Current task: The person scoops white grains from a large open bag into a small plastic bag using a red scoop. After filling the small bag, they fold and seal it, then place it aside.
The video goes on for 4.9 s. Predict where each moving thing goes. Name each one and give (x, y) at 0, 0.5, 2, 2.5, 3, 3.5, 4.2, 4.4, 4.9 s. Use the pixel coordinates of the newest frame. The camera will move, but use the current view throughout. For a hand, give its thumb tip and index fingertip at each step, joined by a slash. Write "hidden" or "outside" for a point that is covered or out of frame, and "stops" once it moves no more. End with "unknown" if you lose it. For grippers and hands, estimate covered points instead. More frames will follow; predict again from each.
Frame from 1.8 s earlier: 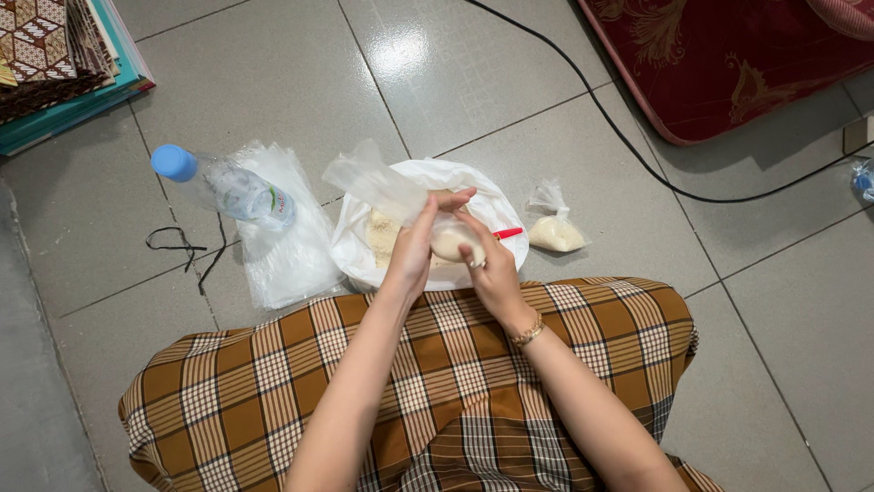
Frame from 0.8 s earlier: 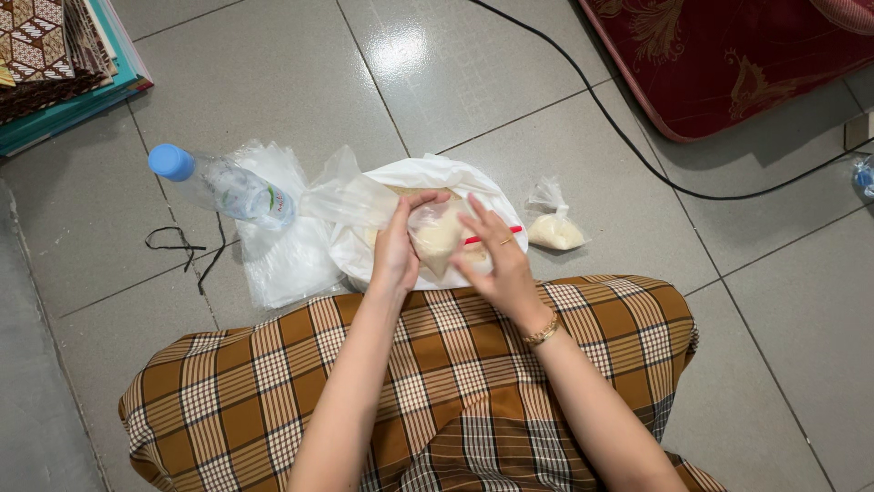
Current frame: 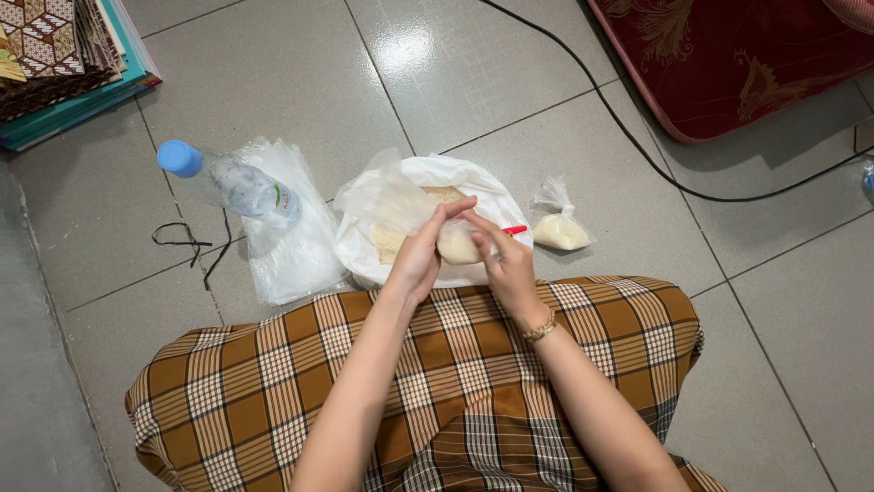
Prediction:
small clear plastic bag of grains: (457, 241) (463, 247) (460, 243) (467, 250) (444, 235) (440, 243) (466, 248) (467, 248) (442, 233)
left hand: (438, 206)/(471, 205) (438, 208)/(474, 210) (441, 203)/(475, 201) (447, 204)/(485, 210) (414, 195)/(448, 191) (419, 199)/(455, 197) (447, 204)/(482, 202) (443, 203)/(480, 202) (410, 195)/(443, 189)
right hand: (471, 237)/(469, 213) (494, 220)/(487, 230) (481, 230)/(472, 223) (500, 220)/(487, 233) (463, 249)/(474, 209) (458, 261)/(433, 227) (495, 224)/(485, 241) (498, 222)/(487, 238) (471, 238)/(478, 202)

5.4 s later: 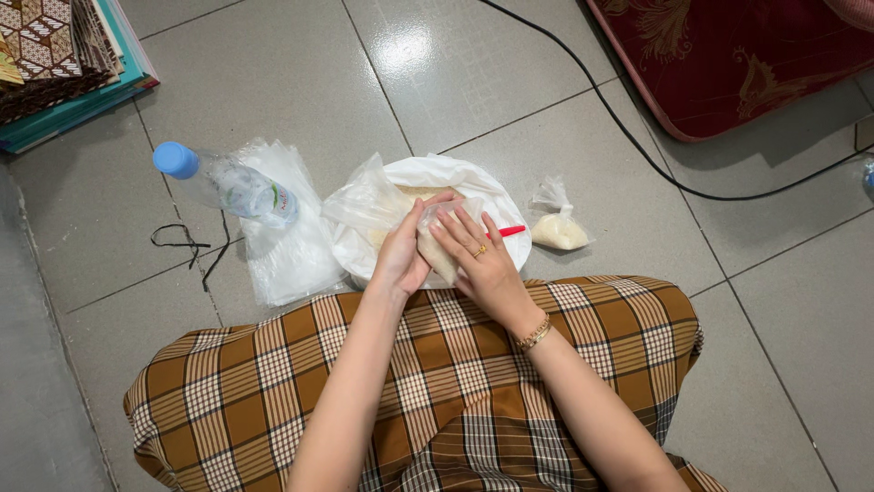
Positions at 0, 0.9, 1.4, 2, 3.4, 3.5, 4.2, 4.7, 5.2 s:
small clear plastic bag of grains: (436, 242) (459, 250) (445, 258) (465, 309) (457, 320) (458, 321) (462, 304) (451, 296) (448, 284)
left hand: (417, 199)/(450, 196) (434, 201)/(471, 198) (421, 203)/(456, 213) (494, 261)/(499, 297) (493, 280)/(487, 317) (497, 281)/(491, 316) (470, 263)/(479, 284) (465, 254)/(471, 277) (466, 248)/(471, 268)
right hand: (455, 267)/(432, 225) (493, 223)/(479, 237) (522, 209)/(507, 218) (515, 212)/(505, 198) (500, 208)/(487, 204) (480, 221)/(485, 202) (499, 207)/(499, 214) (482, 235)/(474, 213) (471, 246)/(483, 254)

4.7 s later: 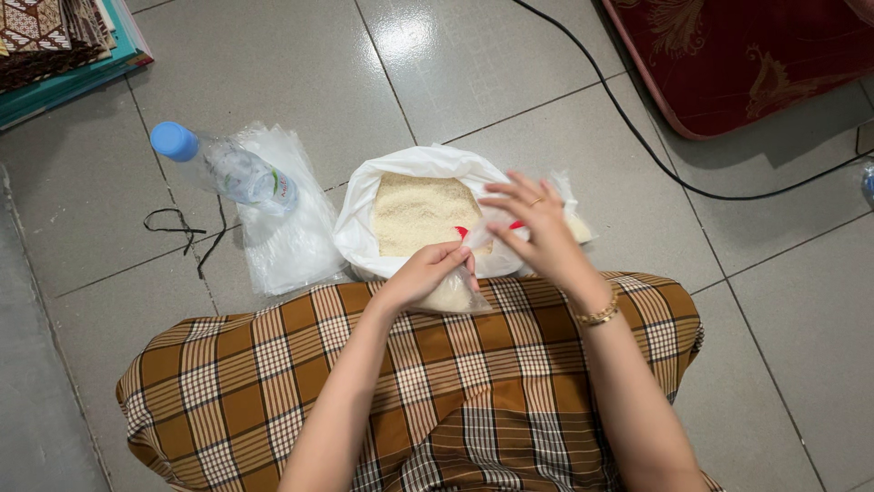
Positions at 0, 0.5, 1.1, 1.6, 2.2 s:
small clear plastic bag of grains: (452, 291) (450, 279) (452, 255) (453, 256) (449, 262)
left hand: (467, 249)/(472, 272) (469, 244)/(472, 263) (449, 226)/(453, 219) (446, 236)/(464, 220) (451, 256)/(449, 240)
right hand: (486, 230)/(478, 208) (473, 241)/(485, 250) (483, 207)/(481, 210) (479, 199)/(475, 203) (465, 226)/(468, 228)

